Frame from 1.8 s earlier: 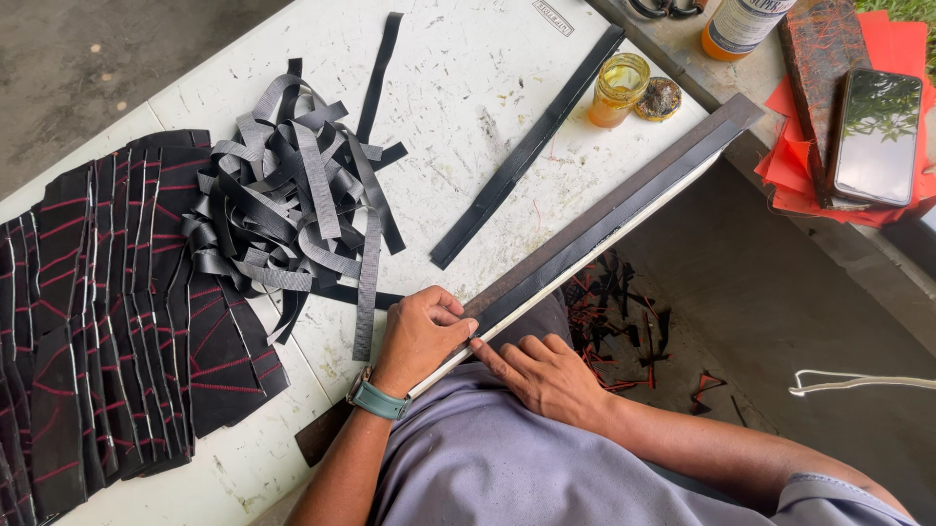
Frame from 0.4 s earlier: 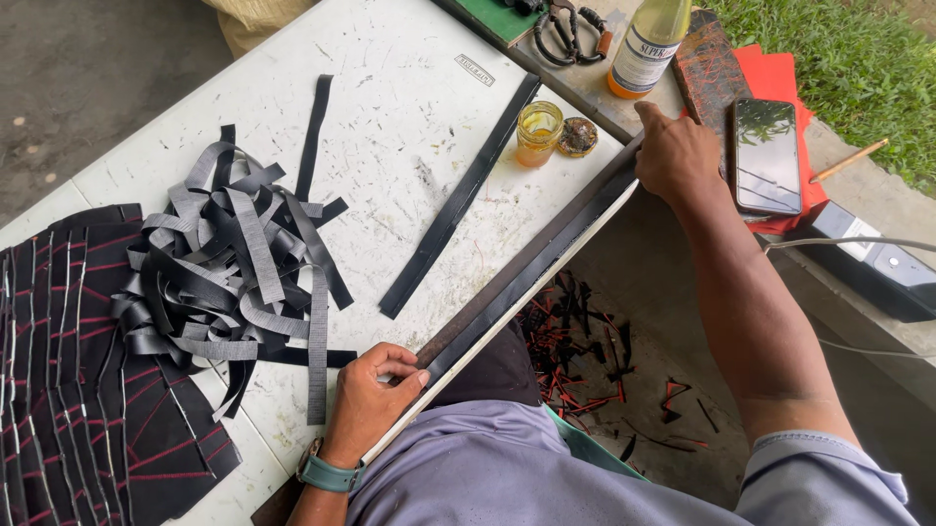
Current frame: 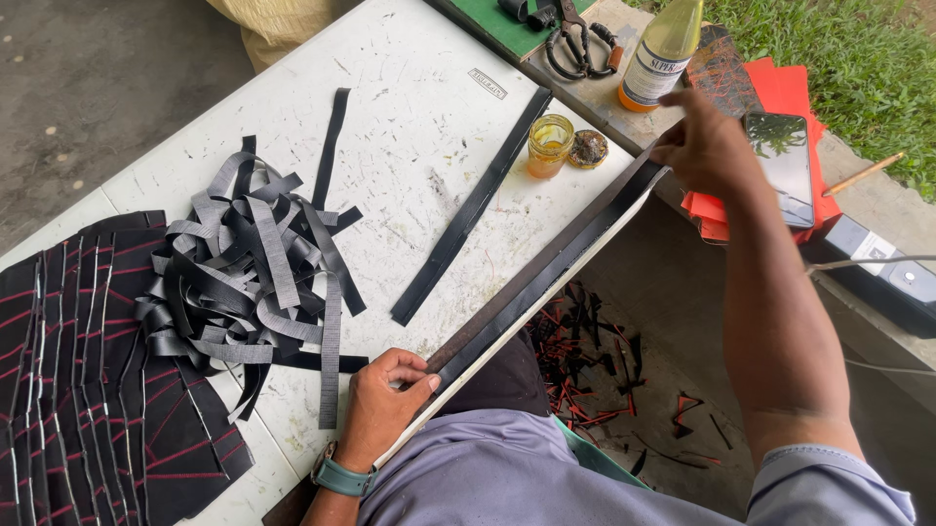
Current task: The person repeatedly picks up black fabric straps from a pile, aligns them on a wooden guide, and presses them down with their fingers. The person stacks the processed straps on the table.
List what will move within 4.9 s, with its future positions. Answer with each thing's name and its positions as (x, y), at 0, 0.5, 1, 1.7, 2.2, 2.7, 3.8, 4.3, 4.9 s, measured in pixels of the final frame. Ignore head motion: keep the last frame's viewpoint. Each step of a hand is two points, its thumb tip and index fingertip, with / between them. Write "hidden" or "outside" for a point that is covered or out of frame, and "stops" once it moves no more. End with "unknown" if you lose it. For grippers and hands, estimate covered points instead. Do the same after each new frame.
black fabric strap: (544, 278) (490, 196) (459, 195) (457, 193) (462, 192) stops
black fabric strap: hidden hidden hidden hidden hidden hidden (236, 104) (446, 289) (529, 296)
left hand: (436, 378)/(425, 367) (382, 360)/(370, 351) (377, 312)/(363, 309) (385, 304)/(369, 298) (389, 303)/(368, 293) (354, 240)/(342, 239) (243, 156)/(234, 154) (446, 350)/(439, 325) (458, 372)/(456, 363)
right hand: (656, 153)/(667, 102) (614, 24)/outside (536, 70)/(543, 50) (530, 85)/(535, 61) (533, 85)/(528, 63) (570, 37)/(576, 6) (463, 210)/(520, 103) (446, 346)/(439, 222) (525, 261)/(544, 156)

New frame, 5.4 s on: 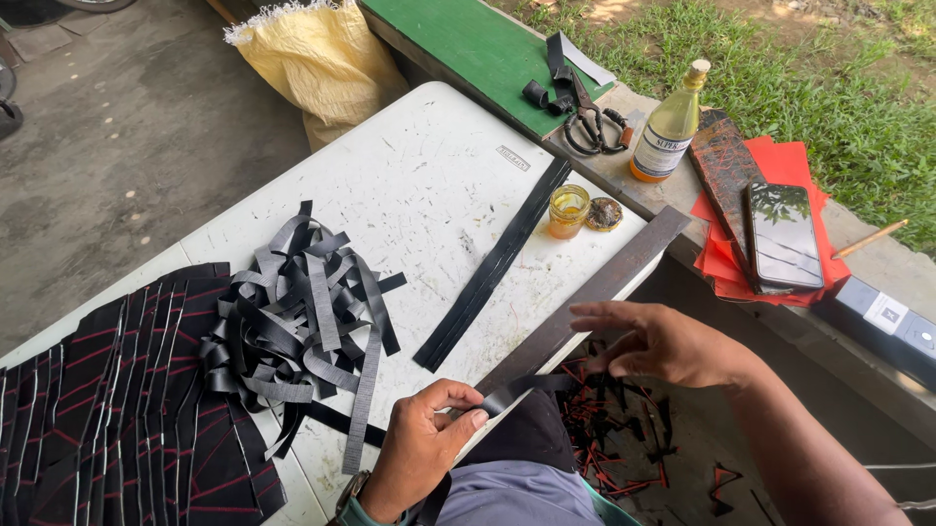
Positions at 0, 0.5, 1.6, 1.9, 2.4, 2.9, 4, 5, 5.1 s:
black fabric strap: (515, 389) (499, 408) (559, 328) (560, 326) (557, 331) stops
left hand: (484, 413)/(484, 400) (468, 416)/(466, 399) (457, 421)/(447, 423) (459, 421)/(446, 426) (457, 422)/(443, 415) (453, 423)/(436, 417) (459, 424)/(441, 412) (448, 421)/(434, 408) (449, 421)/(435, 408)
right hand: (608, 371)/(568, 304) (569, 397)/(533, 342) (651, 242)/(667, 212) (652, 241)/(666, 210) (644, 223)/(656, 177) (605, 317)/(587, 268) (574, 243)/(561, 210) (660, 257)/(645, 188) (669, 298)/(667, 209)

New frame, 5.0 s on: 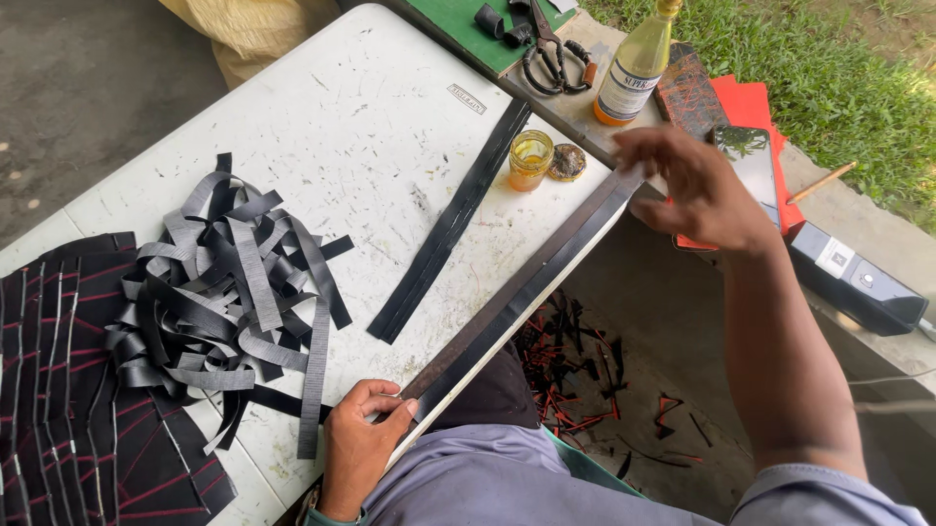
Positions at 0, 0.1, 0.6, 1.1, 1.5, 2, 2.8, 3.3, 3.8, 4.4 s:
black fabric strap: (524, 297) (523, 299) (527, 293) (524, 294) (522, 295) (513, 303) (503, 316) (512, 312) (523, 296) (523, 296)
long dark wooden guide: (461, 346) (461, 346) (461, 346) (461, 346) (461, 346) (461, 346) (461, 346) (461, 346) (458, 346) (475, 331)
left hand: (413, 403)/(397, 390) (414, 403)/(398, 390) (414, 403)/(399, 392) (413, 402)/(397, 390) (413, 403)/(398, 390) (413, 406)/(400, 398) (414, 406)/(401, 397) (417, 402)/(402, 391) (389, 454)/(360, 410) (420, 429)/(390, 397)
right hand: (634, 218)/(620, 140) (642, 260)/(640, 162) (630, 262)/(634, 189) (611, 294)/(611, 214) (581, 341)/(560, 265) (547, 385)/(535, 293) (548, 258)/(546, 235) (545, 174)/(541, 158) (646, 167)/(667, 116) (659, 227)/(680, 170)

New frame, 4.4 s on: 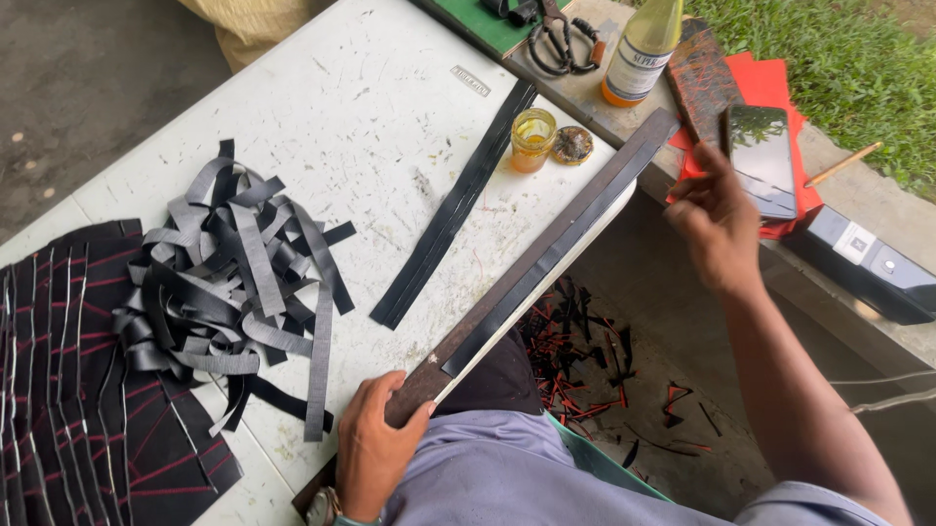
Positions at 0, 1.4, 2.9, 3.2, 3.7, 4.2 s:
black fabric strap: (547, 262) (532, 264) (463, 185) (433, 192) (435, 203) (441, 203)
left hand: (430, 405)/(400, 373) (444, 364)/(444, 348) (371, 349)/(361, 331) (354, 317)/(336, 309) (364, 309)/(342, 301) (363, 313)/(340, 304)
right hand: (676, 208)/(701, 149) (506, 416)/(473, 380) (606, 43)/outside (522, 55)/outside (503, 96)/(493, 40) (501, 102)/(490, 46)

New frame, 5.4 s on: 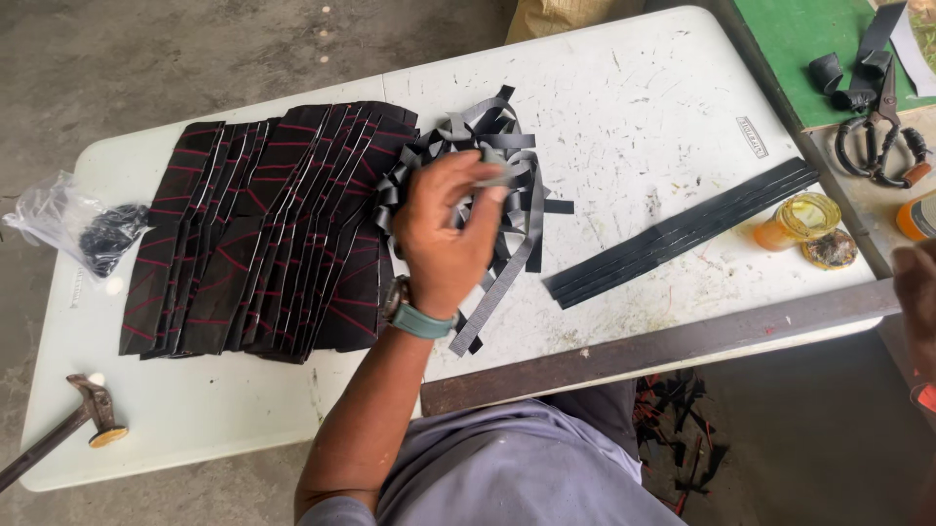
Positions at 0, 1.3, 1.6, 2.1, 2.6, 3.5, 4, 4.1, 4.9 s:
black fabric strap: (494, 177) (740, 344) (738, 345) (738, 344) (728, 349) (723, 342) (728, 340) (730, 337) (725, 344)
left hand: (497, 183)/(472, 149) (585, 368)/(579, 359) (589, 375)/(574, 364) (591, 371)/(573, 354) (572, 373)/(561, 348) (562, 365)/(556, 349) stops
right hand: (815, 303)/outside (919, 311)/outside (907, 306)/outside (907, 289)/outside (777, 260)/(801, 219) (829, 260)/(841, 237) (896, 375)/outside (892, 377)/outside (853, 396)/(909, 341)

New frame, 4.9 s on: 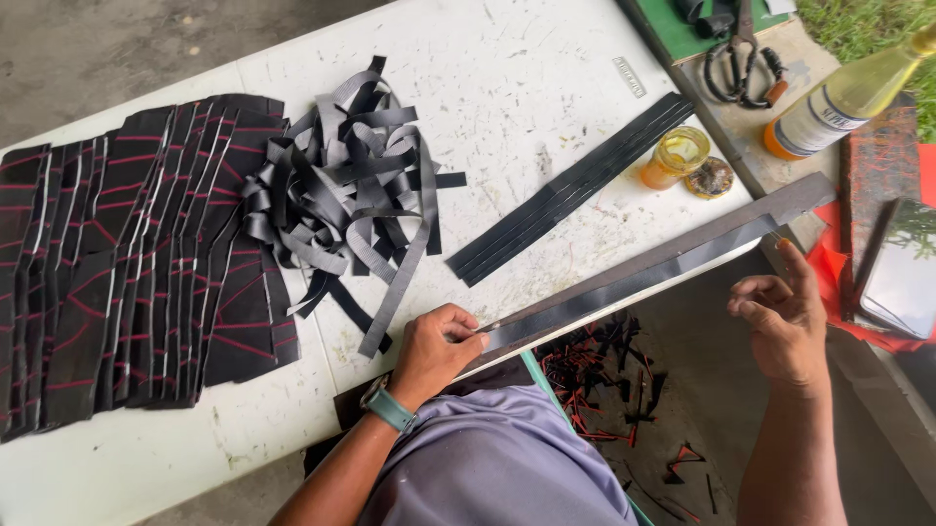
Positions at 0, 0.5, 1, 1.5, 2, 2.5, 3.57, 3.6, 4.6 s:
right hand: (745, 307)/(782, 249) (768, 295)/(800, 226) (765, 283)/(790, 222) (725, 309)/(754, 237) (664, 343)/(702, 262) (634, 361)/(647, 285) (696, 169)/(699, 154) (696, 168)/(699, 151) (548, 408)/(538, 336)

